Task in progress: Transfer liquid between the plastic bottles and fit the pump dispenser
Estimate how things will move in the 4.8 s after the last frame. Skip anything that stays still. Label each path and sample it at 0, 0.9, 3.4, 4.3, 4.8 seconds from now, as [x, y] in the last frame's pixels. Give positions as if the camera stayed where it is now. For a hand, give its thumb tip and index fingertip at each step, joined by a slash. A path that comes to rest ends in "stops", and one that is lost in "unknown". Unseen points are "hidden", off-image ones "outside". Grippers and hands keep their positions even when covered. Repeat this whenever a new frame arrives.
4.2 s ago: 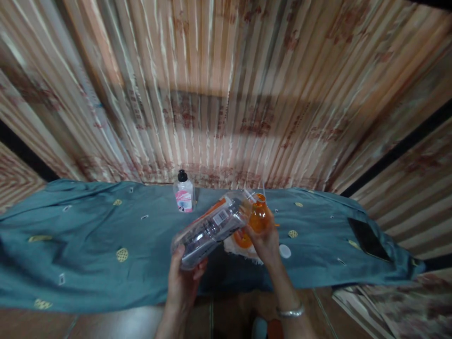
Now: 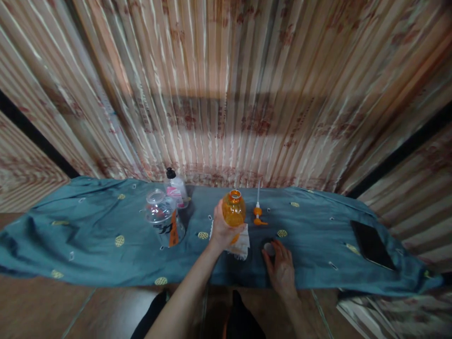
large clear plastic bottle with orange-striped label: [165, 220] [165, 220] [186, 209] [186, 214] [178, 216]
right hand: [265, 251]/[268, 243] [262, 247]/[269, 237] [216, 217]/[247, 186] [224, 221]/[237, 207] [222, 221]/[234, 206]

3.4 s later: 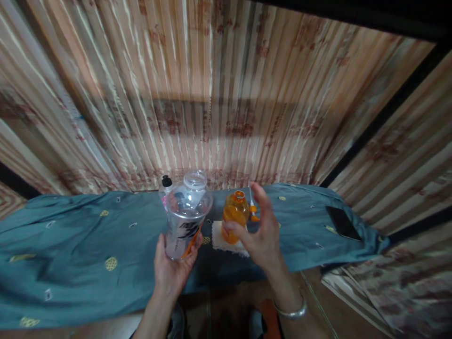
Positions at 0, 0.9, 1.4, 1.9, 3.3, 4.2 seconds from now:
large clear plastic bottle with orange-striped label: [186, 217] [186, 222] [179, 225] [169, 226] [157, 226] [156, 226]
left hand: [168, 232]/[183, 222] [160, 234]/[162, 230] [154, 234]/[152, 231] [147, 231]/[139, 224] [131, 232]/[124, 221] [136, 234]/[114, 223]
right hand: [225, 220]/[250, 187] [226, 223]/[236, 208] [223, 224]/[232, 208] [223, 224]/[235, 208] [225, 228]/[237, 212] [226, 229]/[237, 212]

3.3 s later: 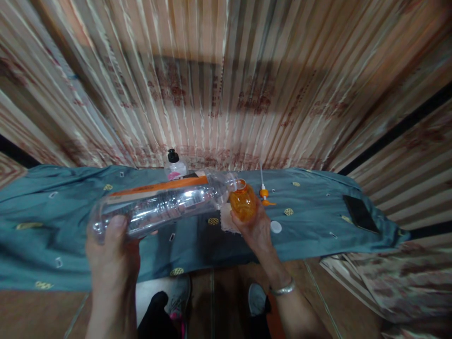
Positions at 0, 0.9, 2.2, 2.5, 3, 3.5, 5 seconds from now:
left hand: [130, 212]/[124, 197] [137, 214]/[111, 200] [137, 214]/[109, 202] [141, 215]/[115, 201] [142, 216]/[112, 202] [143, 217]/[112, 206] [145, 215]/[125, 196]

